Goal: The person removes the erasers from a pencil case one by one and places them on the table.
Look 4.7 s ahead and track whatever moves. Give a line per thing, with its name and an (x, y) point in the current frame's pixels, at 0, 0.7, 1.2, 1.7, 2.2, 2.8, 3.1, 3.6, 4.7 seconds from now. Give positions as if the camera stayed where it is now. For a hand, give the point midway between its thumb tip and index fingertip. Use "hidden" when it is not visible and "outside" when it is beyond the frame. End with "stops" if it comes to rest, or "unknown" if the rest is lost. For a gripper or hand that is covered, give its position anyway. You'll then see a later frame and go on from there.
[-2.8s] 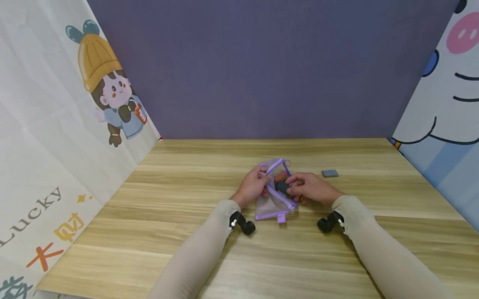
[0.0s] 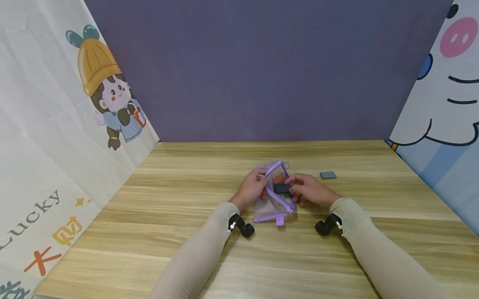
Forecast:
black eraser: (282, 189) (282, 188) (282, 187) (282, 184) (283, 181) (289, 174) (290, 173) (294, 169) (300, 171)
right hand: (291, 188) (289, 188) (289, 187) (291, 179) (291, 176) (296, 169) (298, 168) (301, 163) (306, 166)

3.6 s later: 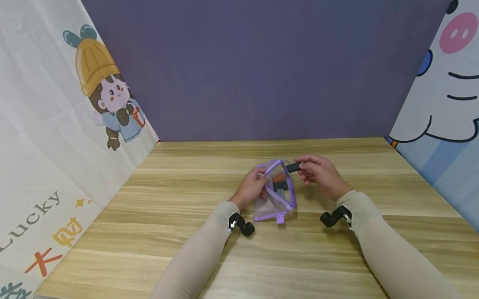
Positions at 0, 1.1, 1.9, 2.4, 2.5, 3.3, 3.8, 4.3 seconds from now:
black eraser: (293, 168) (300, 170) (308, 168) (311, 171) (311, 171) (315, 170) (316, 172) (318, 174)
right hand: (300, 162) (306, 165) (316, 167) (319, 169) (319, 169) (323, 169) stops

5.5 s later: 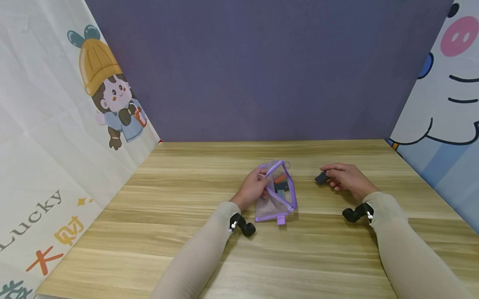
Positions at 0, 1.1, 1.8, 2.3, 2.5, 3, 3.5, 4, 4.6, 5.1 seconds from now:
right hand: (329, 171) (332, 171) (334, 170) (339, 167) (339, 167) (328, 167) (317, 169) (299, 179) (290, 186) (289, 190)

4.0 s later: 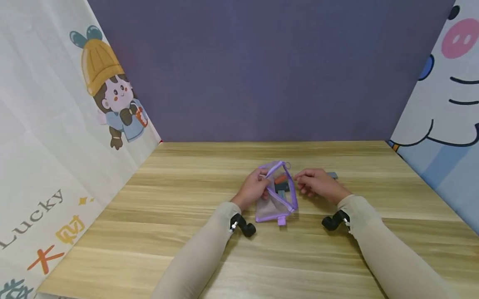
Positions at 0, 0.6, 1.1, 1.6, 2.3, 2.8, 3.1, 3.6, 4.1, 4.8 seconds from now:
right hand: (299, 180) (291, 187) (289, 191) (288, 191) (291, 196) (288, 196) (287, 198) (289, 198) stops

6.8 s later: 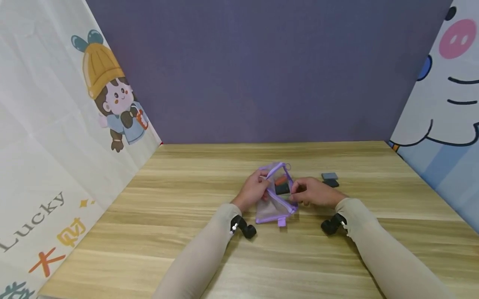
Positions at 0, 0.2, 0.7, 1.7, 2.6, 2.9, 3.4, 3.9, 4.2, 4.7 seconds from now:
gray-green eraser: (286, 196) (286, 196) (288, 195) (291, 197) (291, 194) (290, 193) (292, 189) (295, 187) (295, 187) (299, 184)
right hand: (295, 198) (294, 197) (294, 195) (296, 196) (296, 190) (296, 189) (299, 187) (303, 184) (305, 186) (308, 184)

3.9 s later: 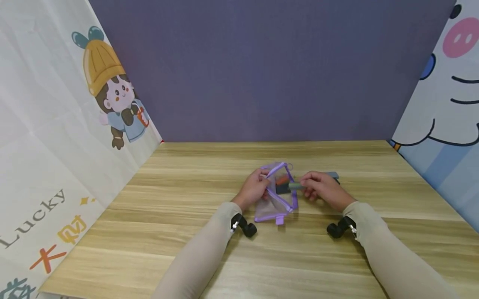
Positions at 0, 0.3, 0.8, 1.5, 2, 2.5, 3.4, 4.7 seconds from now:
gray-green eraser: (296, 186) (296, 186) (300, 183) (304, 182) (308, 180) (311, 180) (314, 179) (317, 178)
right hand: (304, 183) (306, 185) (309, 183) (314, 181) (318, 181) (320, 180) (322, 180) (325, 176)

